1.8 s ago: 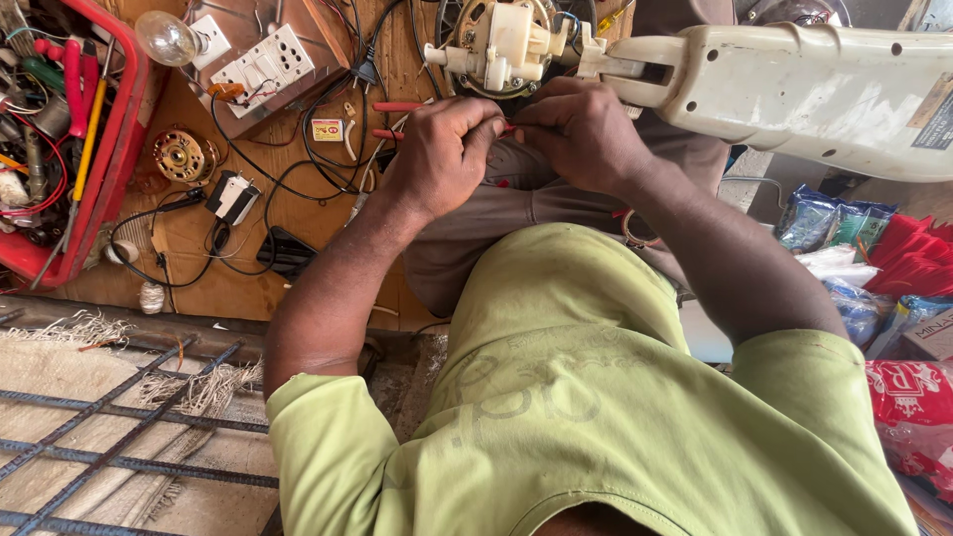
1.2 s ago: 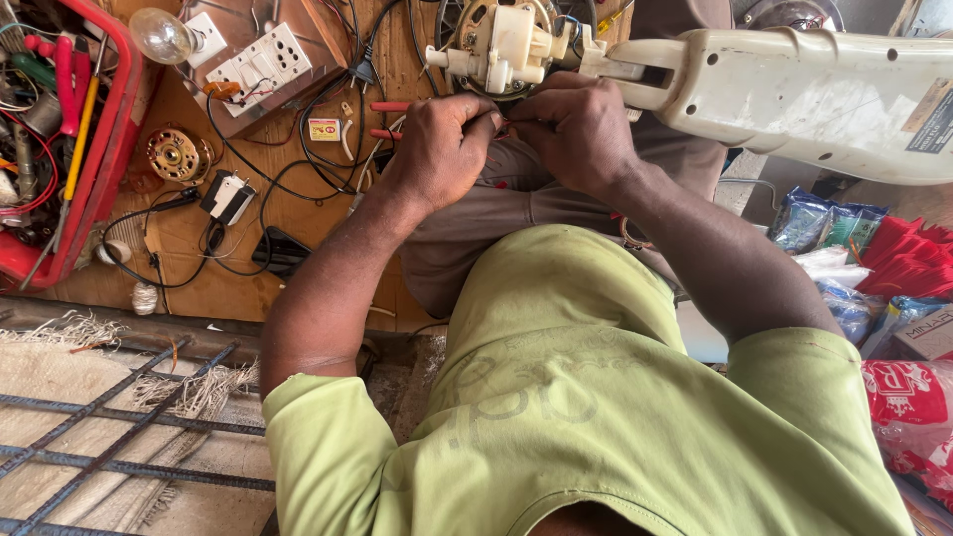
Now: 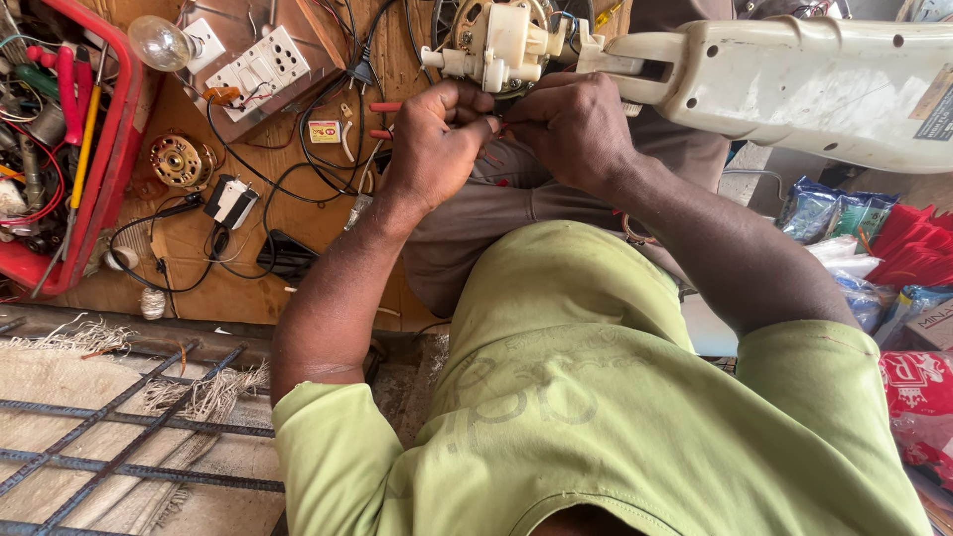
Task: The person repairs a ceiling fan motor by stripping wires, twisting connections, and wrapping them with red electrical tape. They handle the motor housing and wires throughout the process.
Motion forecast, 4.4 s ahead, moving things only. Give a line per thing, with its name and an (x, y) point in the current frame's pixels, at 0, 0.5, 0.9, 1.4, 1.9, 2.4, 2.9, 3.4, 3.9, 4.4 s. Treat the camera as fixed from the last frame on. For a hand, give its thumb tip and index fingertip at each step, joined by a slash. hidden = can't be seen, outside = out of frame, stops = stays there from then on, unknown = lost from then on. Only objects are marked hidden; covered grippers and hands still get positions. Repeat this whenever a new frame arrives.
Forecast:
left hand: (495, 123)/(490, 109) (523, 118)/(518, 113) (527, 115)/(512, 119) (525, 128)/(517, 104) (528, 127)/(515, 110) (524, 129)/(516, 115) (522, 130)/(513, 113) (513, 127)/(515, 114) (497, 134)/(491, 127) (490, 131)/(483, 123)
right hand: (512, 131)/(510, 121) (545, 151)/(537, 118) (550, 130)/(553, 115) (548, 134)/(550, 122) (546, 139)/(540, 128) (549, 137)/(541, 128) (542, 141)/(536, 127) (532, 140)/(530, 130) (522, 141)/(519, 127) (519, 135)/(517, 123)

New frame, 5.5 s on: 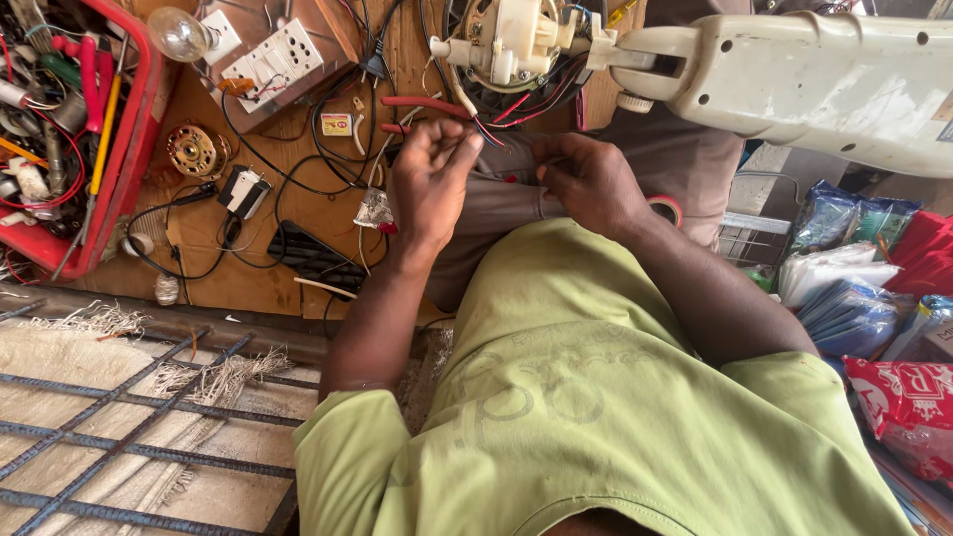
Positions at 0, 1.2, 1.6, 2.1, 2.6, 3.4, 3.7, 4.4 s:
thin red motor wire: (539, 109) (535, 105) (549, 93) (554, 93) (571, 108) (586, 103) (555, 89) (551, 91)
thin red motor wire: (511, 109) (504, 112) (526, 98) (523, 94) (554, 66) stops
white power cord: (460, 94) (451, 94) (457, 82) (479, 95) (465, 86) hidden hidden hidden
left hand: (475, 140)/(460, 133) (484, 141)/(476, 119) (497, 140)/(514, 123) (496, 142)/(521, 146) (525, 113)/(538, 113) (532, 118)/(529, 111) (531, 124)/(539, 113) (524, 117)/(535, 108)
right hand: (544, 173)/(538, 155) (561, 101)/(555, 104) (580, 81)/(564, 85) (594, 83)/(568, 86) (569, 142)/(561, 127) (595, 131)/(595, 121) (549, 119)/(544, 113) (543, 125)/(538, 122)

